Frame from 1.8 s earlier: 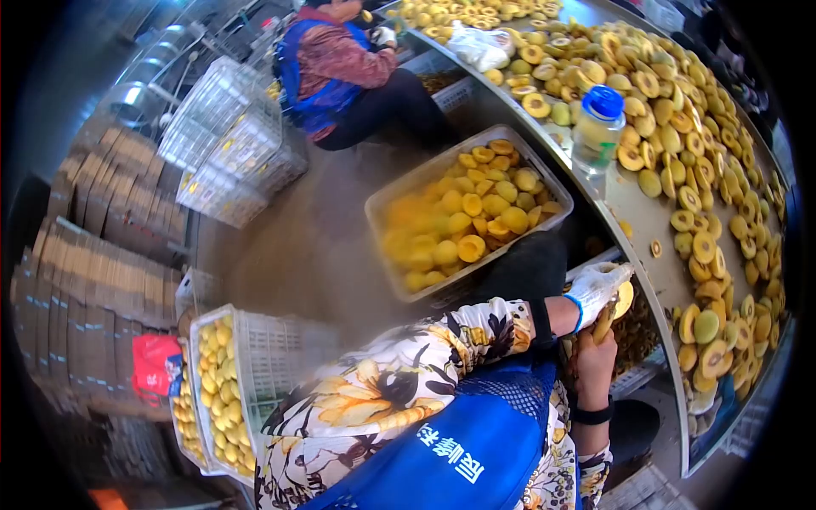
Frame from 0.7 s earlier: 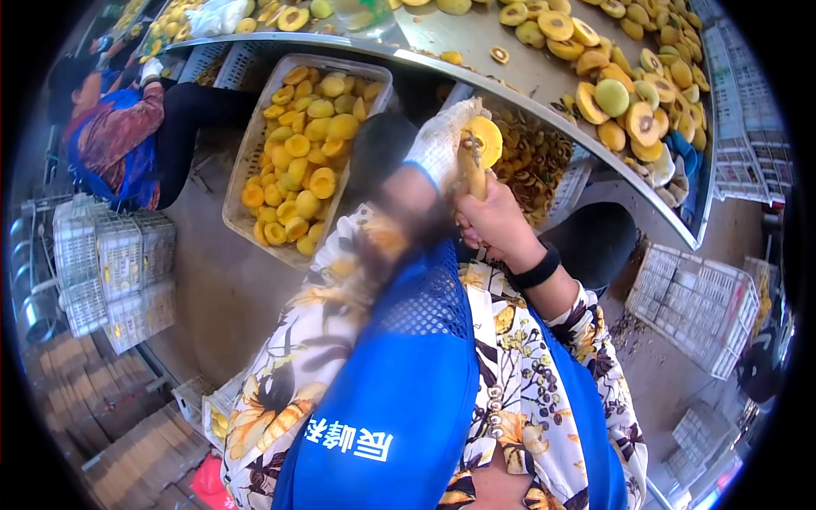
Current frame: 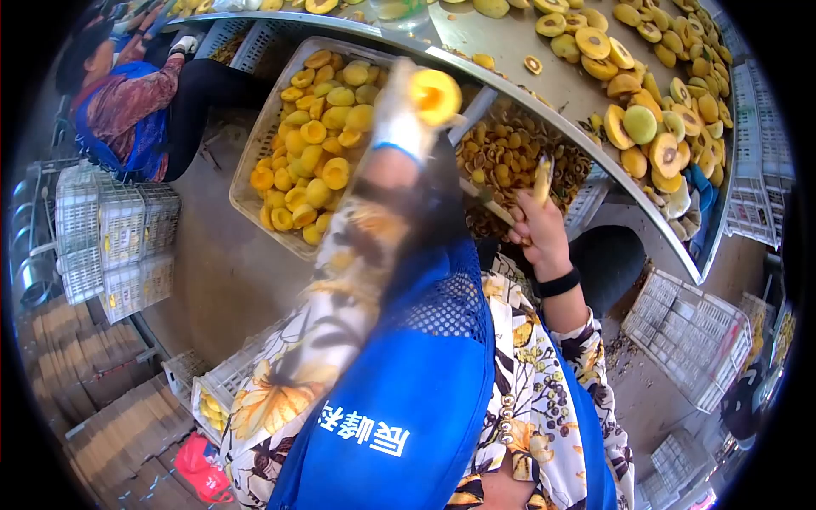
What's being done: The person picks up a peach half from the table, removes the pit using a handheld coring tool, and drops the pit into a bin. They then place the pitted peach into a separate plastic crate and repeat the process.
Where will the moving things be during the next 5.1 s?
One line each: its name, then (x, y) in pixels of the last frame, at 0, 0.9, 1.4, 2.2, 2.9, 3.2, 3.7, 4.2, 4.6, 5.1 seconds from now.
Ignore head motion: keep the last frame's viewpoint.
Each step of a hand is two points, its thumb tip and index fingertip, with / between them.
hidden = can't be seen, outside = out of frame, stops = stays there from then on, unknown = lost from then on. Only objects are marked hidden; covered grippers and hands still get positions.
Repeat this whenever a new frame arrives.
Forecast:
wooden-handled coring tool: (542, 182) (466, 139) (472, 145) (475, 147) (492, 149) (569, 132) (587, 142) (561, 137) (555, 146) (562, 139)
yellow peach half: (433, 97) (322, 57) hidden hidden hidden hidden hidden hidden hidden hidden
orange-yellow peach half: hidden hidden hidden hidden hidden (424, 74) hidden hidden hidden (418, 94)
left hand: (399, 65)/(419, 72) (329, 67)/(322, 60) (362, 71)/(354, 58) (380, 77)/(377, 64) (409, 82)/(409, 80) (409, 78)/(409, 74) (483, 110)/(488, 104) (496, 160)/(497, 154) (482, 164)/(483, 156) (416, 94)/(418, 88)
right hand: (521, 193)/(521, 194) (452, 155)/(457, 156) (459, 162)/(464, 162) (459, 161)/(464, 162) (475, 162)/(481, 160) (550, 140)/(561, 128) (579, 148)/(583, 129) (571, 140)/(576, 117) (569, 148)/(571, 123) (568, 149)/(572, 123)

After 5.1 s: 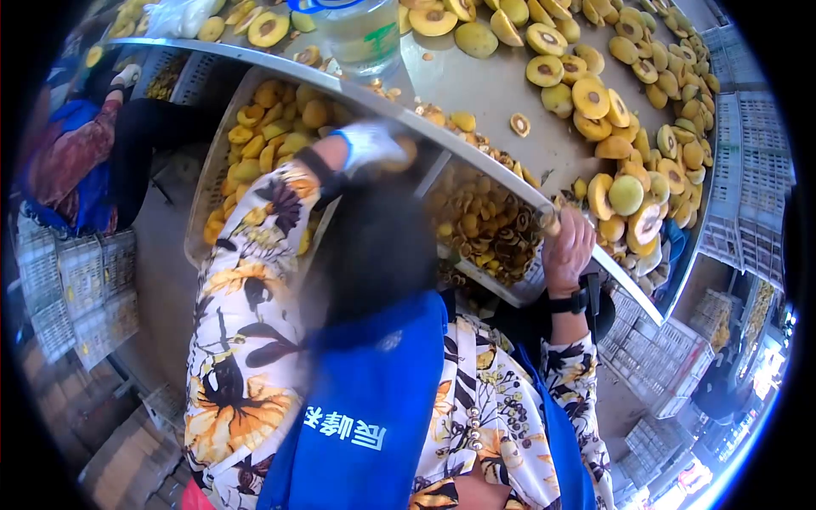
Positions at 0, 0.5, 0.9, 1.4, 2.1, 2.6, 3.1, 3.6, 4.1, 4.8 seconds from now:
wooden-handled coring tool: (552, 221) (555, 208) (557, 212) (557, 212) (557, 213) (556, 211) (558, 210) (568, 208) (575, 210) (573, 202)
orange-yellow peach half: (400, 153) (365, 123) hidden hidden hidden hidden hidden hidden hidden hidden
white plastic crate of pitted peaches: (274, 166) (274, 166) (274, 166) (274, 166) (274, 166) (274, 166) (274, 166) (264, 197) (267, 193) (287, 185)
left hand: (399, 155)/(399, 141) (367, 117)/(357, 103) (370, 129)/(364, 109) (352, 107)/(345, 86) (371, 132)/(369, 126) (352, 121)/(343, 105) (231, 215)/(215, 208) (216, 229)/(207, 223) (219, 231)/(202, 224) (229, 224)/(229, 224)

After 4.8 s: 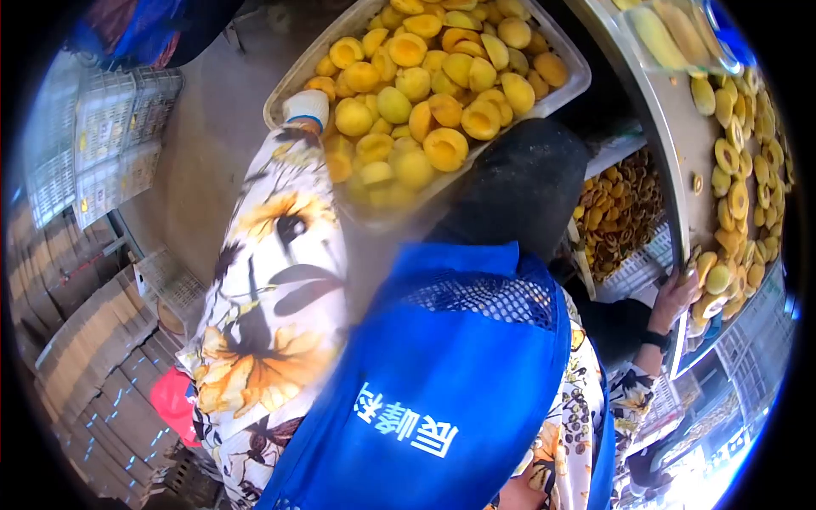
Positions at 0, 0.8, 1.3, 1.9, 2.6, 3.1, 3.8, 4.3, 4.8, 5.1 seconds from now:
left hand: (319, 102)/(317, 102) (458, 149)/(450, 146) (427, 194)/(420, 183) (427, 192)/(432, 172) (472, 139)/(463, 133) (477, 145)/(473, 126) (520, 119)/(508, 96) (539, 94)/(537, 86) (546, 98)/(541, 91) (523, 69)/(523, 57)

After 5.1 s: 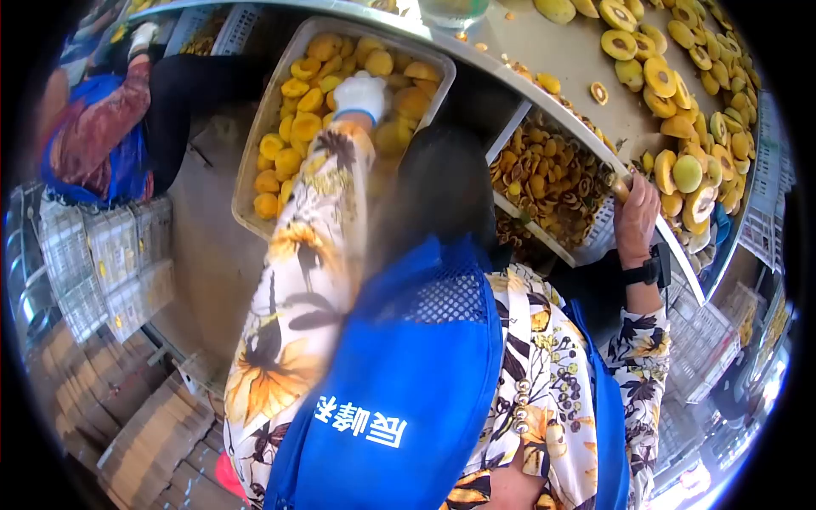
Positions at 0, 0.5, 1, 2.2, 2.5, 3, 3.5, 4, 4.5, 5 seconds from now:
left hand: (386, 97)/(385, 86) (303, 120)/(301, 115) (327, 243)/(318, 228) (346, 227)/(336, 219) (320, 222)/(304, 220) (297, 224)/(292, 217) (309, 226)/(307, 225) (314, 217)/(303, 208) (326, 219)/(326, 210) (358, 180)/(345, 166)

